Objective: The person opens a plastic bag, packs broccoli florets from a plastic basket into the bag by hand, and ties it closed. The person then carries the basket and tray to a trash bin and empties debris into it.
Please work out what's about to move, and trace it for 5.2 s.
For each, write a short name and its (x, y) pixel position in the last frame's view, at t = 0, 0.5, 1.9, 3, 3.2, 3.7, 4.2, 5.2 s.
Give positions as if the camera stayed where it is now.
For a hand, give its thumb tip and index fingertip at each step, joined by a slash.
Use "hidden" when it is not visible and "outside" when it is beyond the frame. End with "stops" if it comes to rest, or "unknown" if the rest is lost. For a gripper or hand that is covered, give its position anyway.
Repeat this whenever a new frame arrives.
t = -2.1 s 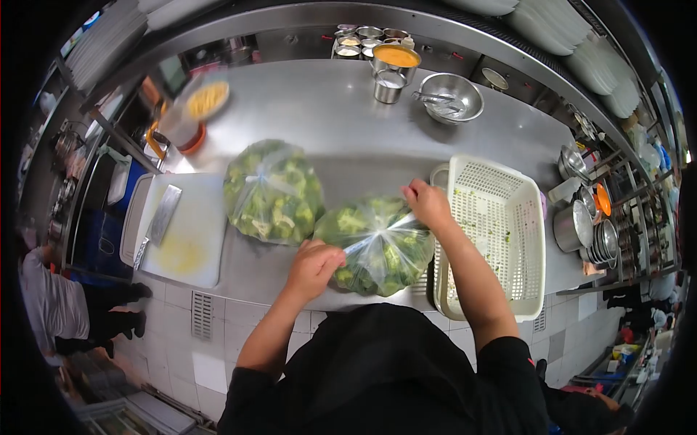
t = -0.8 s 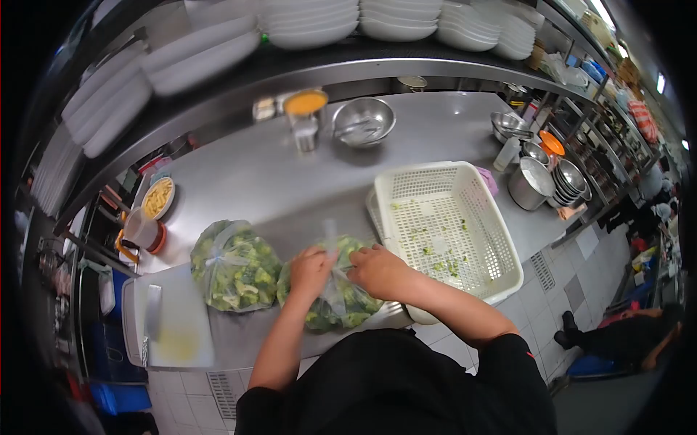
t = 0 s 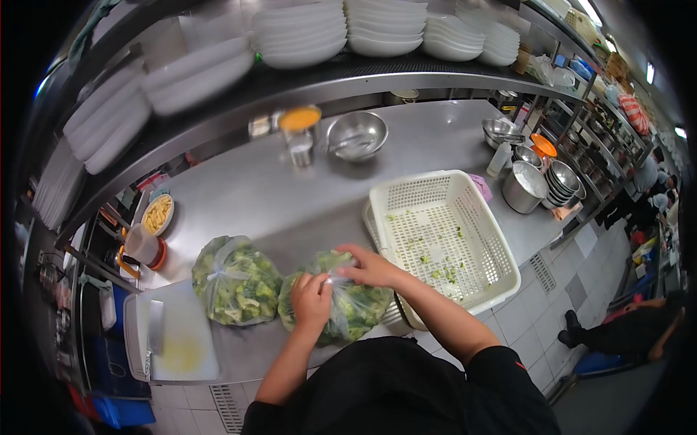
clear plastic bag of broccoli: (335, 299) (339, 299) (358, 298) (355, 300) stops
left hand: (327, 281)/(325, 275) (340, 295)/(337, 302) (356, 284)/(350, 265) (347, 280)/(339, 263) (346, 279)/(339, 263) (345, 279)/(338, 264) (341, 279)/(335, 272) (338, 280)/(334, 275)
right hand: (343, 272)/(341, 252) (346, 282)/(350, 274) (432, 373)/(432, 373) (472, 386)/(470, 388) (475, 399)/(473, 400) (468, 395)/(466, 399) stops

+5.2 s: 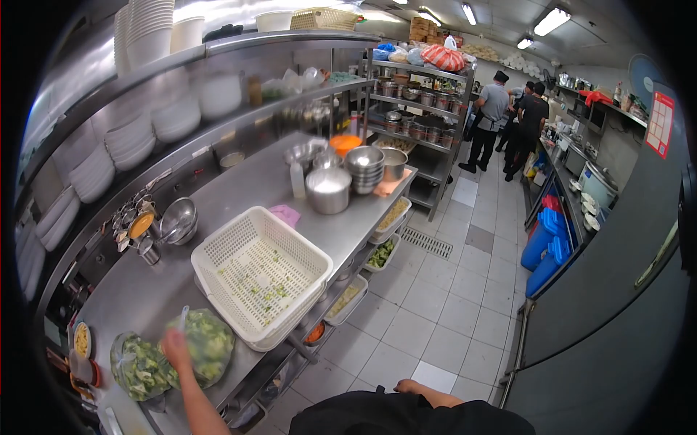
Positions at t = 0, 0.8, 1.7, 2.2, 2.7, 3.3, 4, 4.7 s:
left hand: (179, 332)/(175, 330) (179, 333)/(175, 330) (179, 332)/(176, 333) (179, 332)/(176, 334) (179, 332)/(176, 334) (179, 332)/(175, 334) outside outside
right hand: (391, 391)/(398, 391) (391, 393)/(398, 391) (389, 387)/(395, 390) (389, 388)/(394, 389) (388, 388)/(395, 389) (297, 384)/(295, 383) (172, 344)/(166, 332) (176, 337)/(172, 329)

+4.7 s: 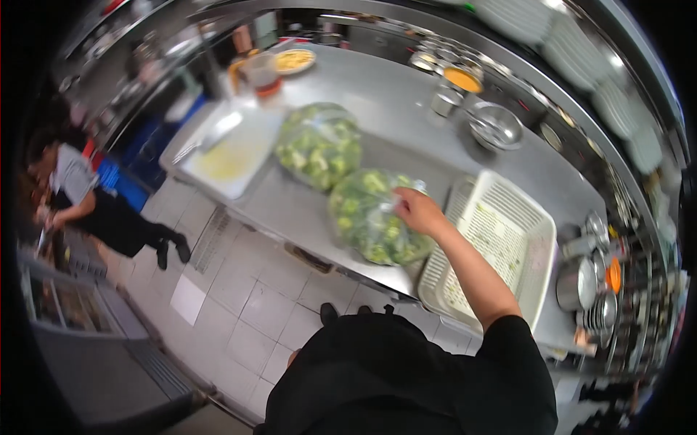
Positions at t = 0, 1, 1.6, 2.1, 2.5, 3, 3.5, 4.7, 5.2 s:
clear plastic bag of broccoli: (380, 215) (440, 245) stops
white perforated plastic basket: (497, 250) (501, 265) (470, 245) (252, 212) (173, 154) (131, 122) (110, 113) (142, 122) (158, 107)
metal tray: (441, 261) (465, 333) (458, 369) (301, 343) (185, 239) (111, 180) (97, 148) (131, 165) (134, 147)
gray trash bin lid: hidden hidden (176, 263) hidden hidden hidden (189, 124) (255, 150) (255, 150)
left hand: (306, 351)/(302, 354) (421, 302)/(424, 287) (408, 382)/(400, 357) (289, 353)/(280, 327) (195, 246)/(191, 230) (116, 190)/(120, 180) (103, 163)/(104, 158) (130, 169)/(133, 161) (136, 150)/(141, 142)
right hand: (401, 204)/(406, 193) (524, 339)/(529, 330) (538, 332)/(536, 314) (392, 281)/(393, 257) (268, 196)/(272, 174) (177, 130)/(175, 134) (216, 93)/(227, 97) (145, 127)/(147, 116) (178, 128)/(184, 124)

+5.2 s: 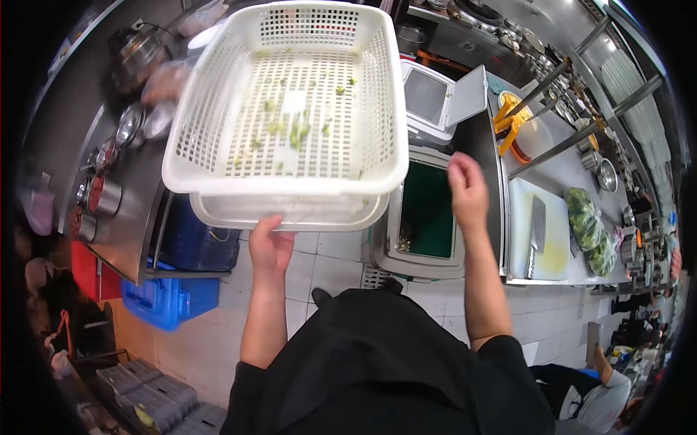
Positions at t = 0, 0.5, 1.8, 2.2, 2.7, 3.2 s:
white perforated plastic basket: (289, 107) (442, 127) (546, 204) (544, 194) (468, 119) (322, 48)
metal tray: (289, 211) (354, 141) (501, 151) (493, 142) (343, 92) (263, 99)
left hand: (275, 215)/(276, 190) (388, 171)/(374, 143) (495, 143)/(490, 133) (483, 143)/(479, 131) (301, 113)/(293, 108) (263, 94)/(267, 90)
right hand: (452, 168)/(453, 157) (466, 205)/(465, 185) (545, 244)/(543, 227) (546, 242)/(543, 221) (460, 214)/(462, 190) (307, 117)/(319, 105)

